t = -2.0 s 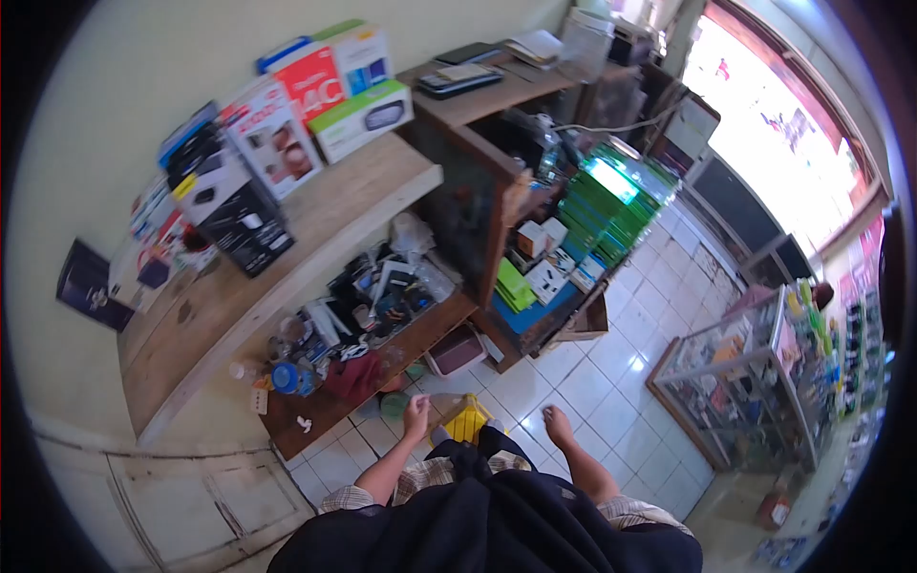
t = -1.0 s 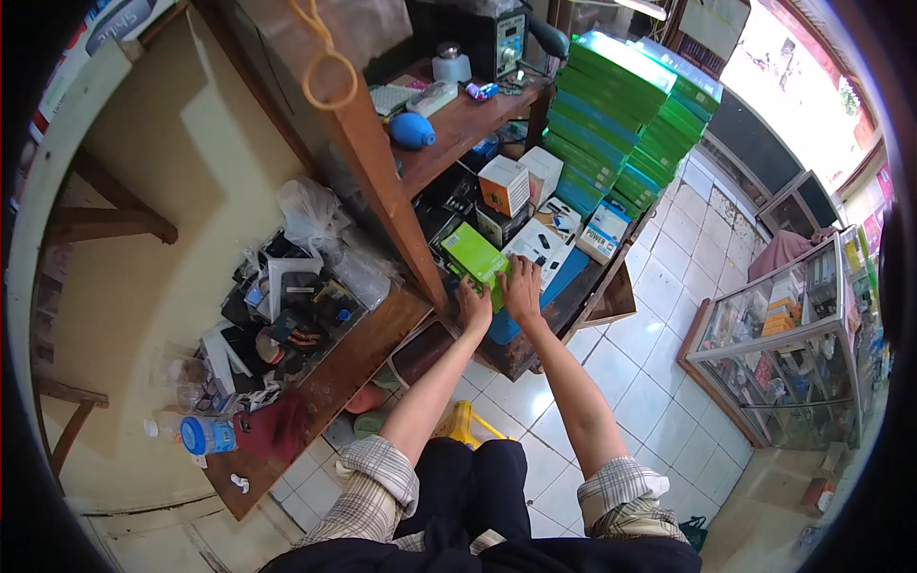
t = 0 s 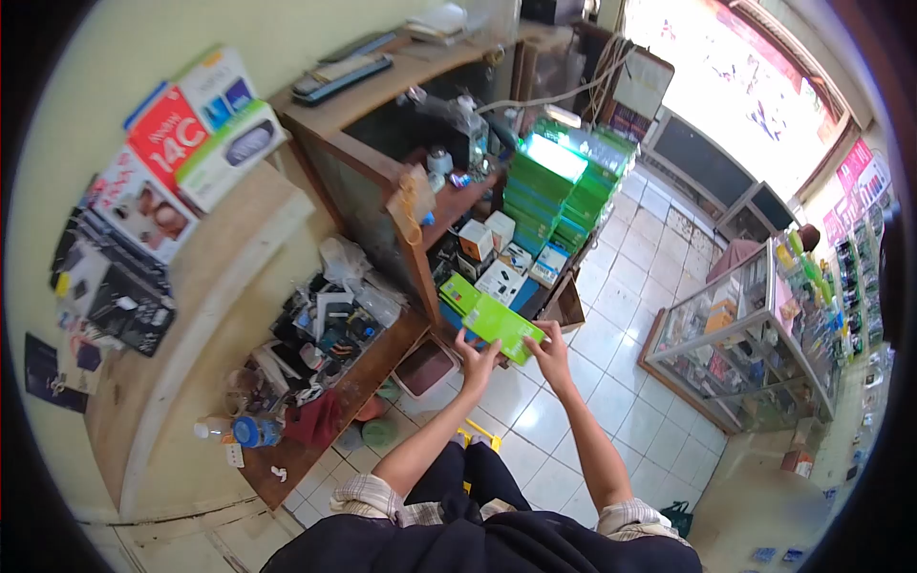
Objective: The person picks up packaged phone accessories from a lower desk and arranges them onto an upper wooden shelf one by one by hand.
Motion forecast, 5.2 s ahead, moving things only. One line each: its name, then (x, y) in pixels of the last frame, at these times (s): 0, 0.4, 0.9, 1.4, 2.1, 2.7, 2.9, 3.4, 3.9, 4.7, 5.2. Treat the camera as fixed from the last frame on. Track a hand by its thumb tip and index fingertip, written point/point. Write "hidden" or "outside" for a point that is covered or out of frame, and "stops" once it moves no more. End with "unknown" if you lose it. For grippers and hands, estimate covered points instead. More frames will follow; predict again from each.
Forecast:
lime green power bank box: (503, 328) (458, 353) (219, 386) (159, 227) (167, 224) (153, 226) stops
lime green power bank box: (460, 294) (460, 294) (460, 294) (460, 294) (460, 294) (460, 294) (460, 294) (460, 294) (460, 294) (466, 295) (482, 310)
left hand: (498, 341)/(467, 326) (421, 371)/(413, 334) (206, 424)/(197, 414) (175, 323)/(128, 304) (196, 257)/(157, 249) (180, 268)/(143, 256) (190, 321)/(167, 294) (394, 407)/(394, 395) (455, 372)/(452, 363) (473, 318)/(457, 301) (484, 337)/(461, 315)
right hand: (526, 338)/(535, 325) (494, 325)/(480, 295) (200, 408)/(208, 329) (136, 254)/(128, 183) (157, 225)/(151, 177) (166, 223)/(166, 190) (212, 262)/(206, 244) (496, 393)/(493, 389) (527, 348)/(526, 347) (482, 306)/(490, 307) (498, 326)/(508, 327)

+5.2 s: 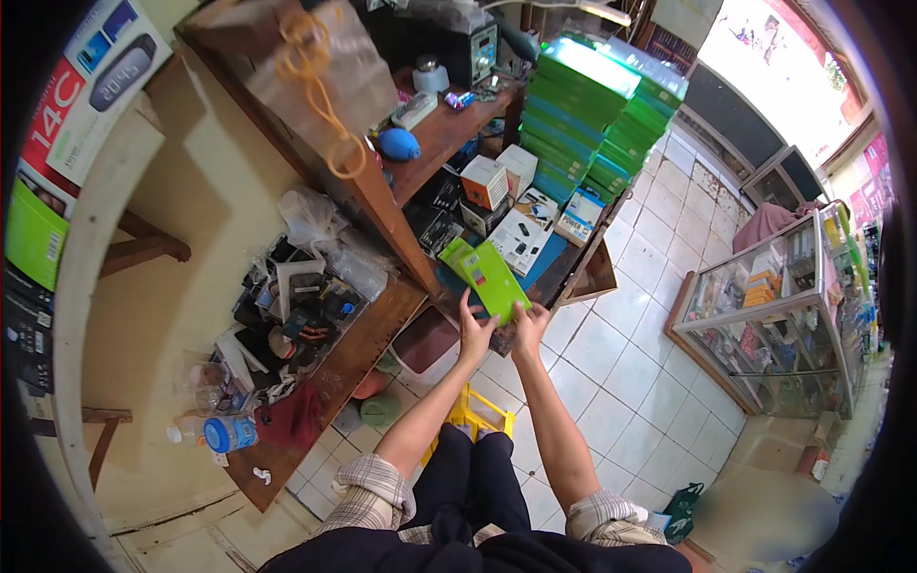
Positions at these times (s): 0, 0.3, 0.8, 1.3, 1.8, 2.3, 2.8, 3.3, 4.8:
lime green power bank box: (494, 282) (552, 373) hidden hidden hidden hidden hidden hidden hidden
lime green power bank box: (456, 256) (456, 256) (456, 256) (456, 256) (456, 256) (456, 256) (456, 256) (456, 256) (474, 264)
left hand: (498, 317)/(466, 287) (509, 362)/(467, 316) outside/(176, 446) unknown
right hand: (517, 301)/(530, 302) (595, 379)/(605, 371) unknown

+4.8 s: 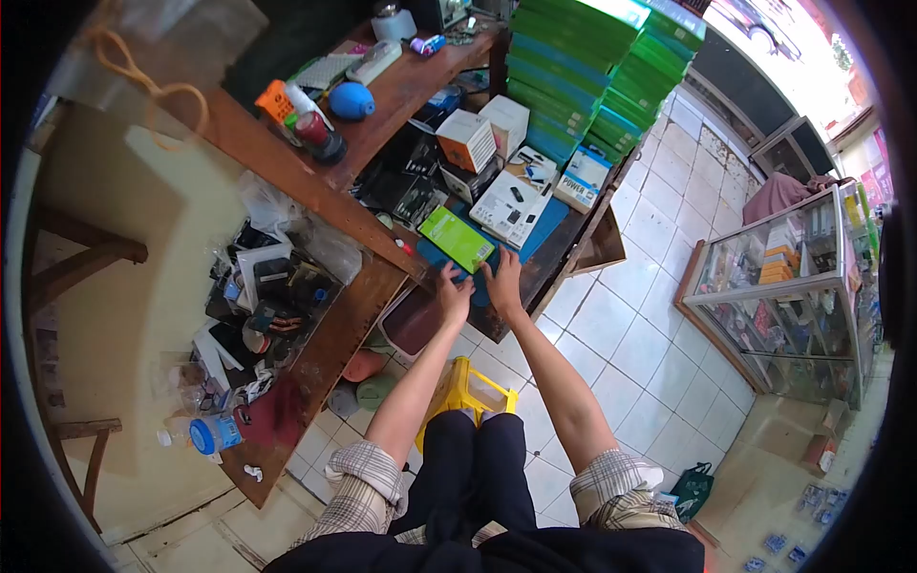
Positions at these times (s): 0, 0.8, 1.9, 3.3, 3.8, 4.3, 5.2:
lime green power bank box: (457, 238) (497, 293) hidden hidden hidden hidden hidden
left hand: (468, 276)/(455, 262) (494, 343)/(472, 309) unknown
right hand: (481, 263)/(496, 246) (525, 324)/(544, 311) unknown

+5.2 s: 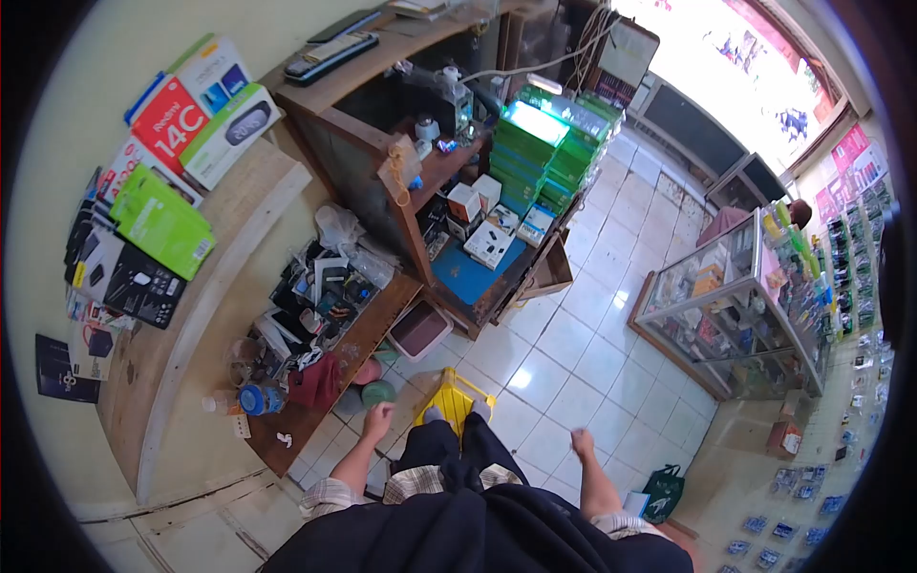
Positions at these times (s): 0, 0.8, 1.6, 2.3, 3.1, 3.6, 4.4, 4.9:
white power bank box with tabletop photo: (491, 239) (490, 236) (500, 258) (386, 290) (97, 409) (95, 325) (93, 305) (101, 312)
left hand: (390, 411)/(391, 407) (469, 250)/(462, 243) (482, 283)/(481, 276) (397, 381)/(345, 305) (144, 432)/(106, 425) (132, 351)/(98, 341) (129, 336)/(99, 328) (125, 395)/(114, 393)
right hand: (571, 432)/(576, 430) (489, 253)/(498, 247) (503, 278)/(514, 272) (441, 337)/(450, 274) (135, 402)/(105, 374) (130, 338)/(108, 304) (134, 346)/(115, 307) (161, 393)/(133, 379)

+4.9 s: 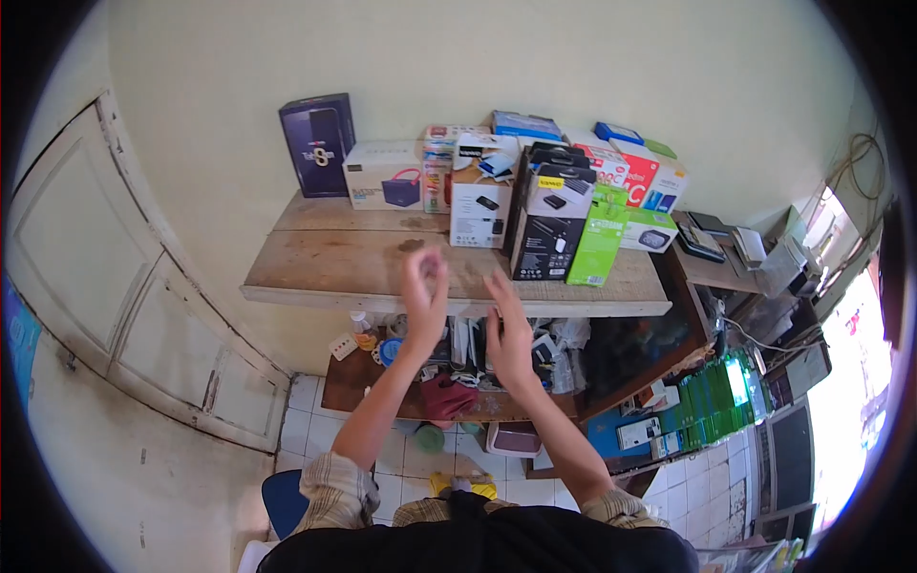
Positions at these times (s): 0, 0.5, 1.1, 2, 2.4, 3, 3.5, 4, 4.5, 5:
white power bank box with phone picture: (639, 433) (639, 433) (639, 433) (629, 433) (630, 453) (714, 417) (575, 298) (463, 224) (481, 206) (484, 200)
left hand: (444, 268)/(433, 252) (463, 478)/(461, 469) (570, 480)/(574, 474) (614, 431)/(614, 426) (605, 454)/(606, 448) (659, 455)/(668, 423) (532, 384)/(515, 335) (447, 289)/(427, 249) (458, 269)/(441, 223) (456, 257)/(443, 209)
right hand: (493, 315)/(493, 282) (569, 533)/(566, 527) (600, 514)/(601, 511) (617, 445)/(618, 450) (612, 469)/(615, 468) (688, 461)/(699, 447) (573, 380)/(591, 342) (484, 297)/(498, 259) (492, 285)/(503, 248) (485, 290)/(496, 245)

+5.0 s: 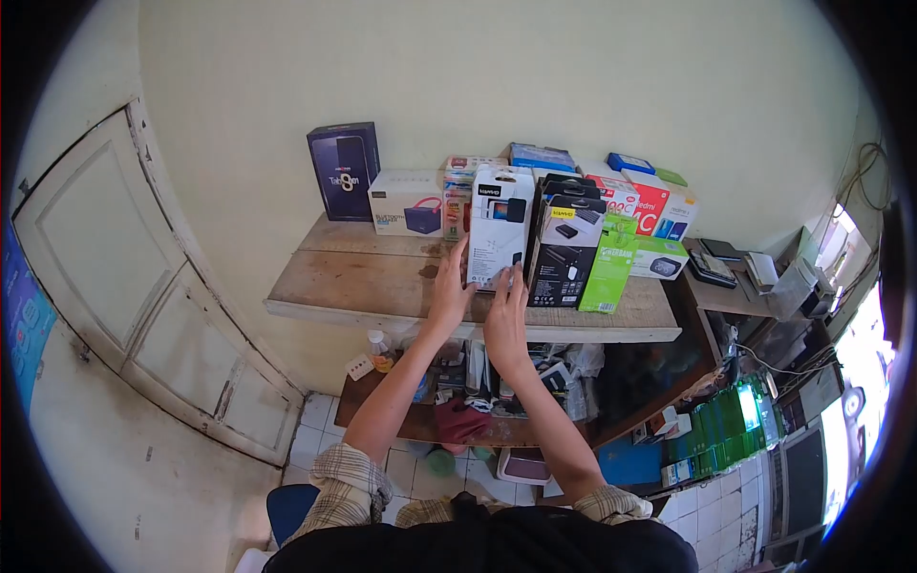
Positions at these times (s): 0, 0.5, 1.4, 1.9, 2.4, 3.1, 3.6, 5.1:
small blue and white POWER box: (676, 471) (676, 471) (676, 471) (676, 471) (676, 471) (669, 476) (688, 479) (587, 338)
left hand: (473, 282)/(462, 236) (477, 279)/(463, 235) (434, 517)/(435, 504) (542, 501)/(544, 494) (653, 473)/(658, 464) (661, 474)/(659, 470) (672, 483)/(678, 466) (586, 374)/(572, 342)
right hand: (499, 314)/(511, 272) (492, 315)/(501, 278) outside outside (662, 495)/(666, 494) (665, 486)/(666, 488) (682, 497)/(687, 499) (602, 386)/(610, 366)

